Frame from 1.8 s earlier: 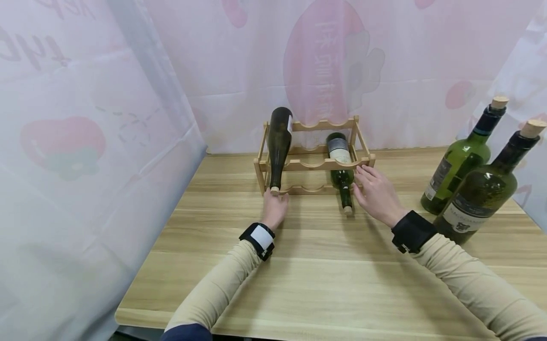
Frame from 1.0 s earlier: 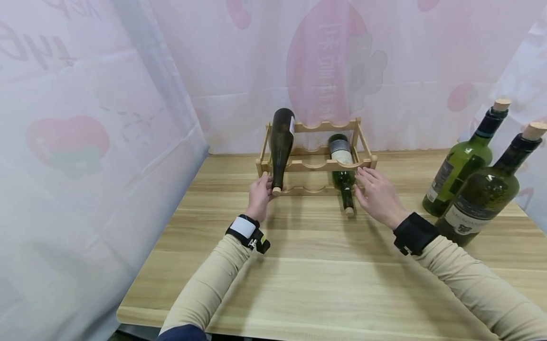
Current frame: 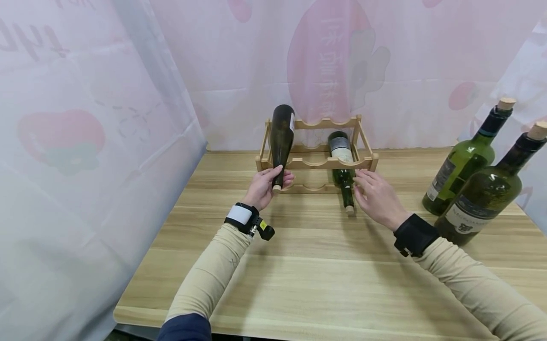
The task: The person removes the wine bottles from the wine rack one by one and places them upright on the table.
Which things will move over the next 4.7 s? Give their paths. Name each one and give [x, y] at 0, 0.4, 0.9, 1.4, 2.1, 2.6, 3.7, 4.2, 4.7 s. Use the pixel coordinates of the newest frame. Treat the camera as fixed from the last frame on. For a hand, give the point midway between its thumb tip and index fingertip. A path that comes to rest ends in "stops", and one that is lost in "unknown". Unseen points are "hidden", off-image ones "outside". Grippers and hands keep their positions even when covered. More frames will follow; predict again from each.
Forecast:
tall tapered dark olive wine bottle: [282, 138] [281, 139] [282, 139] [282, 140] [290, 138] [297, 140] [309, 145] [316, 149] [323, 149]
left hand: [277, 168] [277, 168] [278, 168] [279, 169] [285, 170] [290, 174] [309, 185] [320, 187] [328, 189]
right hand: [347, 184] [342, 185] [334, 184] [311, 177] [294, 159] [289, 152] [300, 152] [308, 155] [314, 157]

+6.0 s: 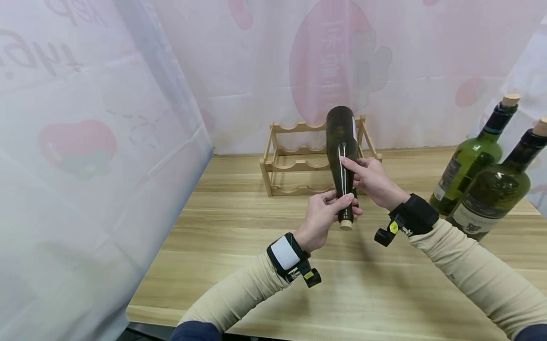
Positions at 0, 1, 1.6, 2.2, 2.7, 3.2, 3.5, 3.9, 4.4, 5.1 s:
tall tapered dark olive wine bottle: [342, 152] [349, 153] [354, 153] [360, 153] [366, 153] [371, 152] [371, 153] [375, 153] [379, 152] [385, 153]
left hand: [346, 194] [354, 196] [360, 197] [366, 196] [371, 197] [376, 196] [378, 197] [381, 198] [385, 197] [391, 198]
right hand: [333, 162] [341, 161] [346, 162] [352, 160] [358, 162] [363, 161] [364, 161] [367, 161] [372, 162] [378, 162]

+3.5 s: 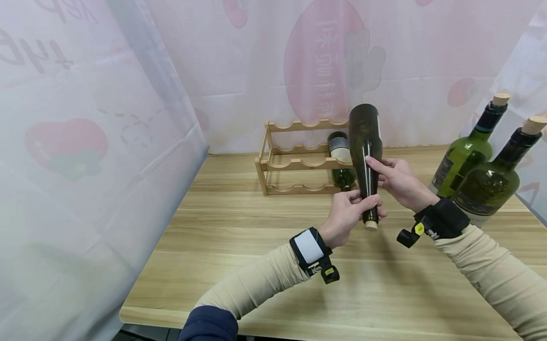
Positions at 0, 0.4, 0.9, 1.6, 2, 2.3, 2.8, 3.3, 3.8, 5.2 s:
tall tapered dark olive wine bottle: [366, 152] [369, 151] [373, 151] [379, 152] [384, 153] [385, 152] [388, 154] [392, 155] [394, 157] [400, 155]
left hand: [372, 196] [375, 196] [380, 196] [385, 196] [389, 197] [390, 197] [391, 198] [394, 200] [396, 201] [396, 195]
right hand: [359, 160] [362, 160] [367, 161] [372, 160] [376, 161] [377, 162] [378, 163] [383, 163] [385, 165] [393, 173]

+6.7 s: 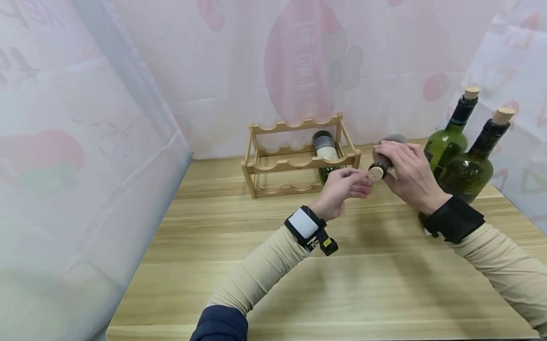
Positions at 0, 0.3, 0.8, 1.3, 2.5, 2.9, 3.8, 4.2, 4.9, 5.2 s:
tall tapered dark olive wine bottle: [389, 153] [393, 158] [388, 158] [385, 160] [390, 166] [396, 165] [404, 160] stops
left hand: [361, 174] [354, 174] [365, 178] [370, 177] [377, 180] [384, 178] [393, 173] [392, 171] stops
right hand: [370, 158] [373, 152] [377, 143] [381, 132] [390, 128] [397, 125] [407, 121] [407, 120] stops

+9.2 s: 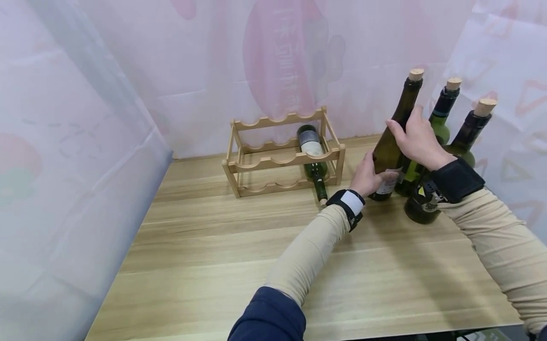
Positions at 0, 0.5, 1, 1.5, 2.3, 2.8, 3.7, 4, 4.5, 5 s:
left hand: [380, 162] [379, 162] [377, 163] [368, 164] [323, 178] [310, 183] [313, 186] [313, 185] [316, 186] [315, 189]
right hand: [392, 114] [390, 129] [388, 153] [366, 157] [329, 159] [318, 161] [319, 161] [319, 161] [319, 162] [324, 158]

